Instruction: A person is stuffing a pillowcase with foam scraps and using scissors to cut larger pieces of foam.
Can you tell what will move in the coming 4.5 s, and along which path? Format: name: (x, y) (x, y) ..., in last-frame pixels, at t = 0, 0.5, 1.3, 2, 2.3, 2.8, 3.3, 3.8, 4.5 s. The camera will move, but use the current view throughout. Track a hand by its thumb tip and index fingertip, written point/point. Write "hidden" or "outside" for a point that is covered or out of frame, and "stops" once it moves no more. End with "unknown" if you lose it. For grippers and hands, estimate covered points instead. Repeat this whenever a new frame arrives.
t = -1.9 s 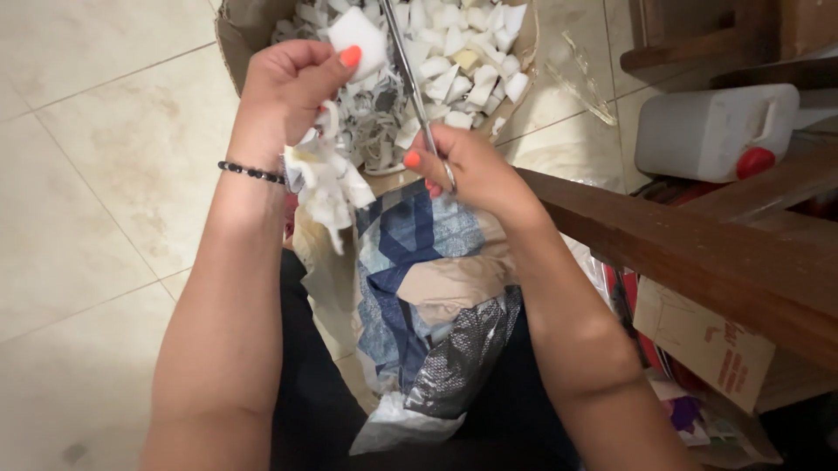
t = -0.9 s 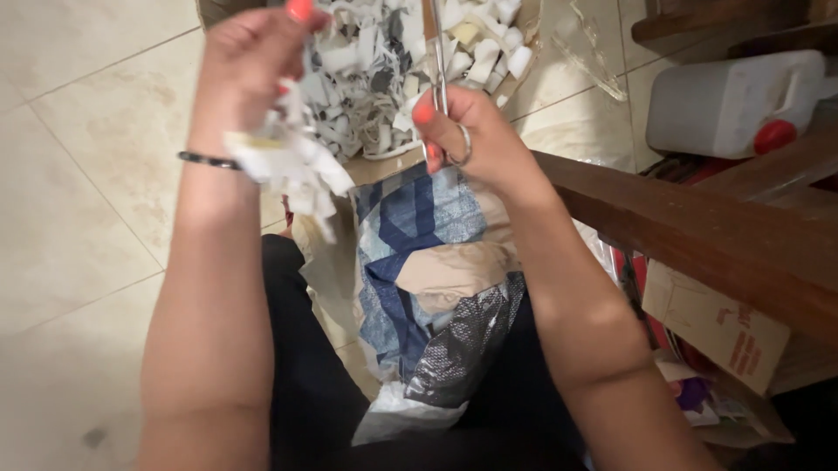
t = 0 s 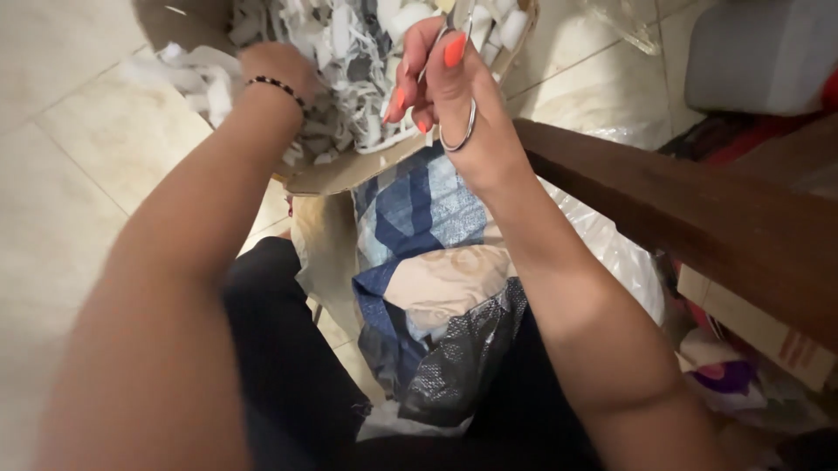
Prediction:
metal scissors: (458, 33) (439, 5) (345, 104) (362, 121) (375, 97) (352, 131) (352, 101) (359, 89) outside
bunch of stringy white foam scraps: (194, 79) (321, 263) (313, 197) (282, 213) (282, 206) (305, 189) (306, 208) (314, 167) (381, 91)
triangular white foam sheet: hidden (352, 98) (292, 25) (319, 90) (311, 93) (295, 41) (311, 78) (235, 23) hidden
left hand: (291, 76)/(288, 99) (345, 118)/(347, 127) (280, 36)/(294, 67) (300, 74)/(307, 117) (298, 69)/(263, 121) (283, 35)/(290, 77) (298, 54)/(294, 108) (200, 19)/(238, 50) (291, 61)/(274, 39)
right hand: (458, 46)/(410, 75) (391, 59)/(382, 46) (344, 183)/(364, 174) (376, 203)/(399, 186) (390, 161)/(412, 169) (355, 208)/(381, 194) (352, 165)/(384, 172) (328, 210)/(341, 149) (376, 69)/(388, 20)

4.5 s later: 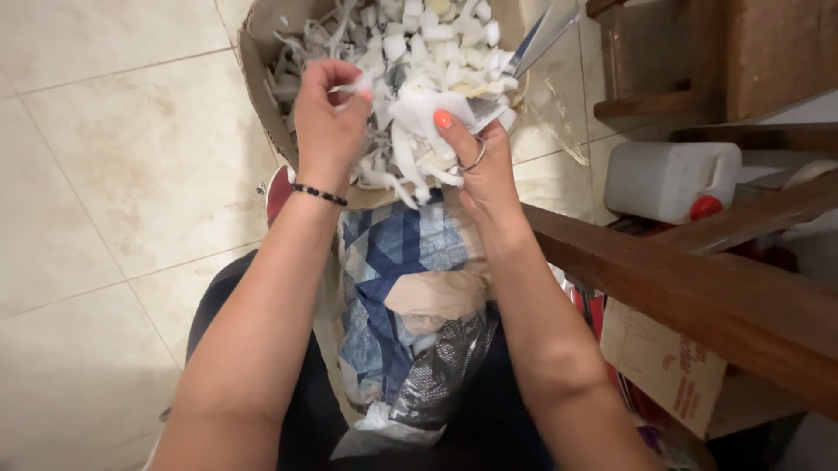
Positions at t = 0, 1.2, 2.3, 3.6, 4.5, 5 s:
metal scissors: (504, 81) (421, 136) (407, 138) (415, 151) (405, 142) (415, 163)
bunch of stringy white foam scraps: (432, 131) (364, 102) (361, 104) (352, 98) (369, 123) (358, 125)
left hand: (362, 96)/(356, 78) (378, 88)/(361, 68) (376, 90)/(364, 75) (366, 90)/(361, 67) (398, 117)/(383, 99) (388, 127)/(376, 112)
right hand: (438, 114)/(446, 87) (401, 192)/(414, 181) (393, 191)/(409, 190) (405, 203)/(410, 201) (386, 184)/(405, 189) (401, 219)/(427, 199)

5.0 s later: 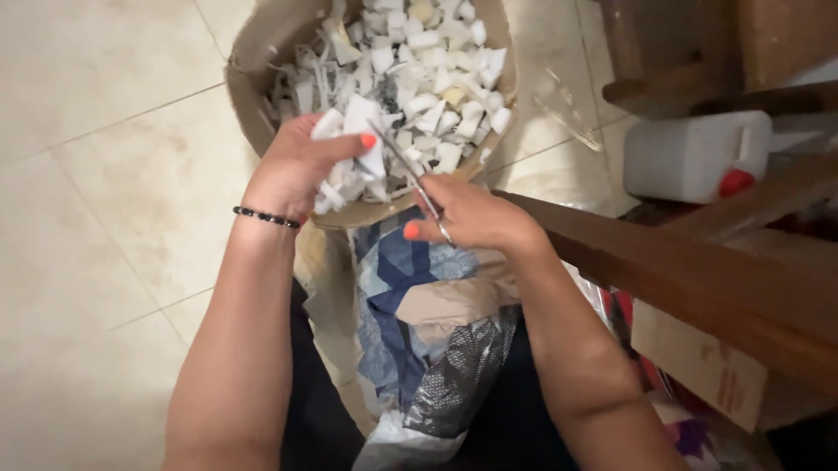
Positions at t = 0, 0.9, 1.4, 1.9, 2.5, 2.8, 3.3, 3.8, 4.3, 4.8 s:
metal scissors: (411, 177) (395, 182) (408, 164) (396, 167) (394, 158) (395, 160) (451, 110) (449, 114) (475, 110) (402, 158)
bunch of stringy white foam scraps: (348, 147) (346, 158) (335, 147) (360, 134) (350, 136) (355, 141) (375, 152) (393, 156) (402, 140) (361, 130)
left hand: (378, 146)/(366, 132) (375, 163)/(360, 146) (363, 135)/(345, 119) (376, 116)/(365, 105) (368, 116)/(359, 108) (375, 125)/(361, 117) (394, 140)/(387, 127) (415, 173)/(399, 79) (406, 140)/(404, 109) (374, 121)/(362, 104)
right hand: (401, 235)/(428, 211) (392, 231)/(413, 223) (394, 203)/(405, 212) (374, 220)/(385, 208) (389, 198)/(401, 209) (383, 200)/(403, 211) (418, 145)/(410, 140) (404, 152)/(407, 150) (423, 125)/(419, 123) (390, 204)/(401, 205)

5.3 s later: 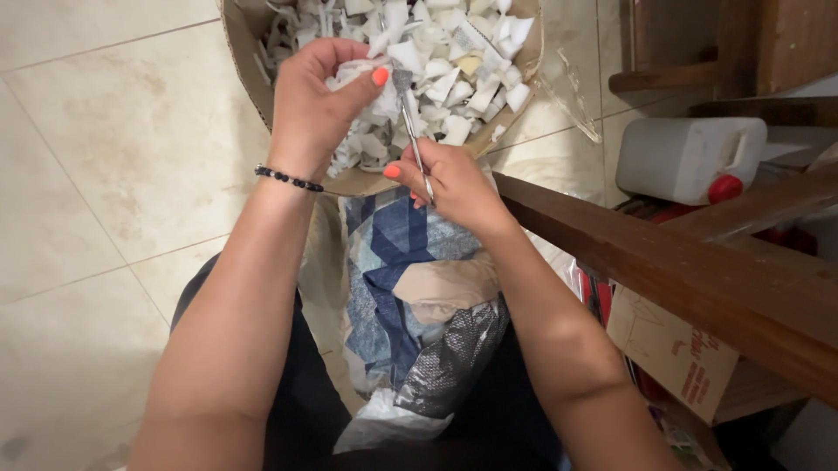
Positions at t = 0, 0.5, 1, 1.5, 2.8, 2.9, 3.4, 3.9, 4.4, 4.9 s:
metal scissors: (410, 128) (406, 117) (411, 122) (457, 85) (424, 131) (412, 134) (404, 116) (414, 112) (513, 89) (544, 97)
bunch of stringy white foam scraps: (367, 89) (368, 98) (371, 102) (397, 114) (368, 48) (369, 64) (366, 72) (362, 81) hidden hidden
left hand: (384, 73)/(371, 57) (388, 85)/(380, 76) (385, 94)/(385, 83) (415, 110)/(410, 100) (374, 55)/(362, 39) (393, 76)/(376, 70) (389, 77)/(361, 63) (379, 81)/(348, 67) (371, 122)/(371, 75) (272, 56)/(263, 46)
right hand: (388, 169)/(410, 175) (388, 163)/(411, 178) (394, 163)/(414, 177) (412, 124)/(417, 119) (416, 179)/(406, 182) (411, 181)/(404, 186) (393, 171)/(410, 183) (404, 155)/(416, 175) (522, 106)/(462, 116) (559, 83)/(505, 95)

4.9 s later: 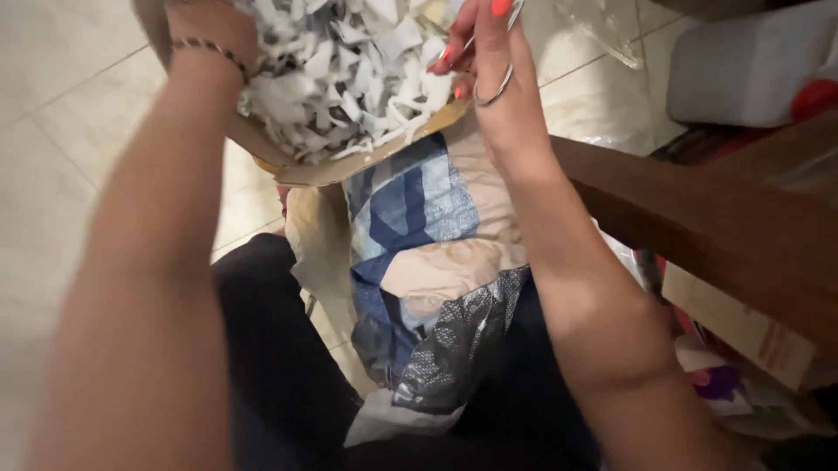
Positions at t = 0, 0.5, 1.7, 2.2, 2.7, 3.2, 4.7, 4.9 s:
metal scissors: (498, 26) (505, 25) (396, 98) (367, 86) (346, 85) (345, 95) (582, 3) outside
white foam strip: hidden hidden outside (300, 29) (269, 30) (265, 57) (254, 6) outside
left hand: (239, 42)/(231, 34) (329, 30)/(328, 26) outside (330, 44)/(298, 10) (304, 44)/(245, 5) (283, 54)/(238, 25) (256, 15)/outside outside/(225, 14)
right hand: (502, 3)/(458, 34) outside/(485, 11) (376, 142)/(400, 166) (367, 151)/(391, 164) (346, 152)/(379, 162) (346, 154)/(376, 166) outside/(532, 4) outside/(520, 3)

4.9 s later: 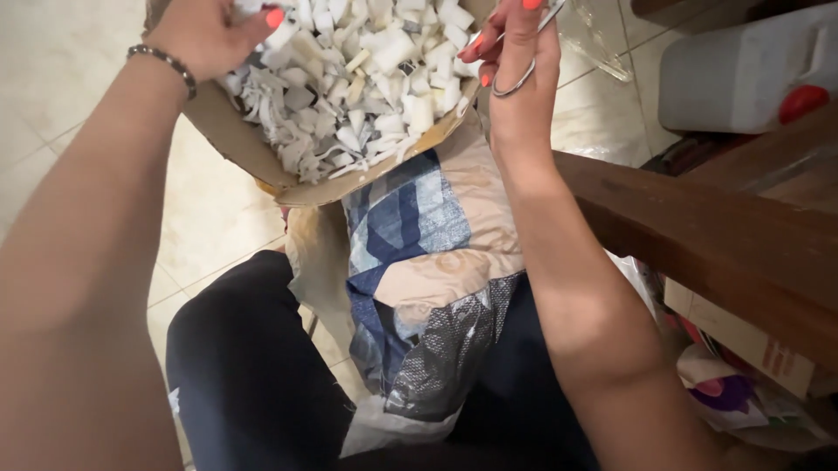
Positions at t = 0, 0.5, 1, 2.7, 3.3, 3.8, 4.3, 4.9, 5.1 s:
metal scissors: (537, 26) (533, 28) (400, 152) (543, 247) (537, 379) (679, 465) outside (675, 463) (664, 448)
blue patchwork pillowcase: (432, 279) (432, 279) (432, 279) (432, 279) (435, 306) (455, 296) (441, 295) (441, 310) (451, 318)
small white foam chunk: hidden (397, 51) (286, 53) hidden hidden hidden hidden hidden hidden
cream foam lump: hidden hidden hidden hidden hidden hidden hidden (450, 399) outside
left hand: (282, 13)/(230, 49) (403, 84)/(390, 54) (293, 82)/(263, 51) (360, 234)/(354, 227) outside/(501, 461) (474, 389)/(478, 384) (463, 352)/(479, 346) (435, 407)/(474, 392) outside
right hand: outside/(493, 30) (525, 2)/(487, 30) (374, 180)/(395, 193) (514, 246)/(500, 212) (476, 419)/(513, 399) (583, 431)/(608, 440) (571, 443)/(598, 449) (576, 441)/(598, 441) (567, 430)/(590, 429)

